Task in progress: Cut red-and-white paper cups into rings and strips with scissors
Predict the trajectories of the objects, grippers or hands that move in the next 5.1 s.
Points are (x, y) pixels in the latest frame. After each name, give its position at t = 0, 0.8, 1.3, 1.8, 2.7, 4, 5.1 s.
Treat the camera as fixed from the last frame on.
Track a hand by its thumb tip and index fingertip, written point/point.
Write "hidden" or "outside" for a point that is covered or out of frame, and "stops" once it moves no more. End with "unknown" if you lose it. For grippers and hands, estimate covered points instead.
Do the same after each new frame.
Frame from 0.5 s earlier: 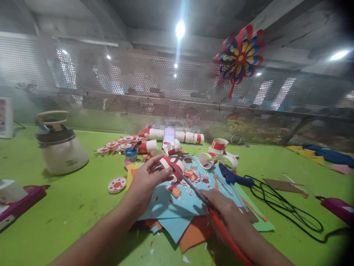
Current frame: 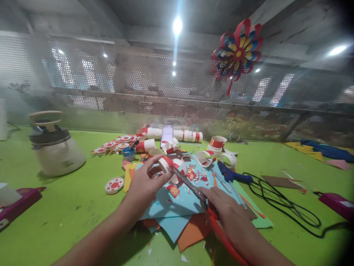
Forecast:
left hand: (174, 172)/(167, 157) (177, 173)/(168, 157) (175, 171)/(169, 154) (172, 168)/(167, 154) (172, 170)/(168, 156) (171, 167)/(169, 159) (170, 164)/(170, 161)
right hand: (209, 209)/(196, 194) (203, 210)/(194, 201) (203, 210)/(197, 210) (205, 210)/(194, 201) (203, 211)/(194, 207) (204, 210)/(197, 213) (204, 211)/(198, 215)

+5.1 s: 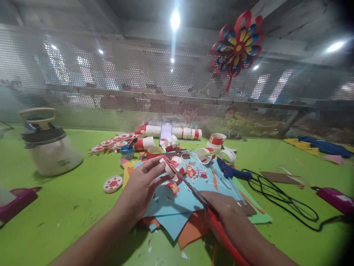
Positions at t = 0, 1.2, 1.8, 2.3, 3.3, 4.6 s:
right hand: (204, 208)/(198, 212) (202, 209)/(193, 202) (202, 207)/(195, 211) (199, 208)/(191, 209) (203, 208)/(195, 212) (203, 207)/(197, 215)

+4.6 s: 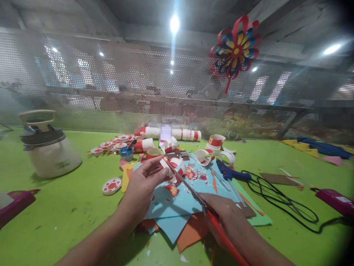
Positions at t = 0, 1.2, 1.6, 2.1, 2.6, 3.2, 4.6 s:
right hand: (202, 209)/(196, 217) (203, 212)/(198, 217) (200, 209)/(191, 210) (200, 212)/(193, 213) (200, 212)/(192, 214) (202, 214)/(193, 214) (202, 213)/(195, 215)

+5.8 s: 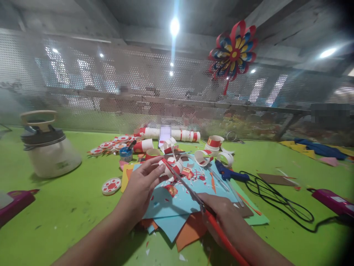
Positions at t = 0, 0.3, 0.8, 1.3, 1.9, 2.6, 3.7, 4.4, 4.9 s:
right hand: (201, 211)/(193, 213) (199, 209)/(189, 207) (200, 207)/(190, 209) (202, 213)/(193, 208) (207, 208)/(195, 192) (202, 210)/(191, 207) (206, 214)/(193, 210) stops

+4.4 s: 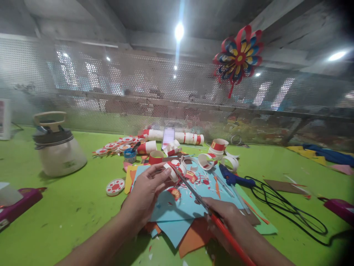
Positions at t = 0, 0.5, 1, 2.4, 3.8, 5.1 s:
right hand: (211, 220)/(199, 217) (209, 218)/(199, 216) (212, 221)/(201, 219) (208, 221)/(193, 214) (212, 222)/(197, 212) (207, 219)/(193, 212)

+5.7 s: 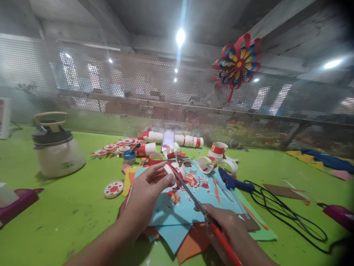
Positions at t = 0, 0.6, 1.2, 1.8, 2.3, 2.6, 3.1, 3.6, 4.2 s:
right hand: (206, 225)/(196, 223) (208, 224)/(192, 217) (205, 223)/(194, 221) (203, 221)/(191, 214) (206, 223)/(193, 218) (204, 220)/(195, 218) (204, 222)/(196, 222) (206, 226)/(198, 226) (205, 224)/(194, 222)

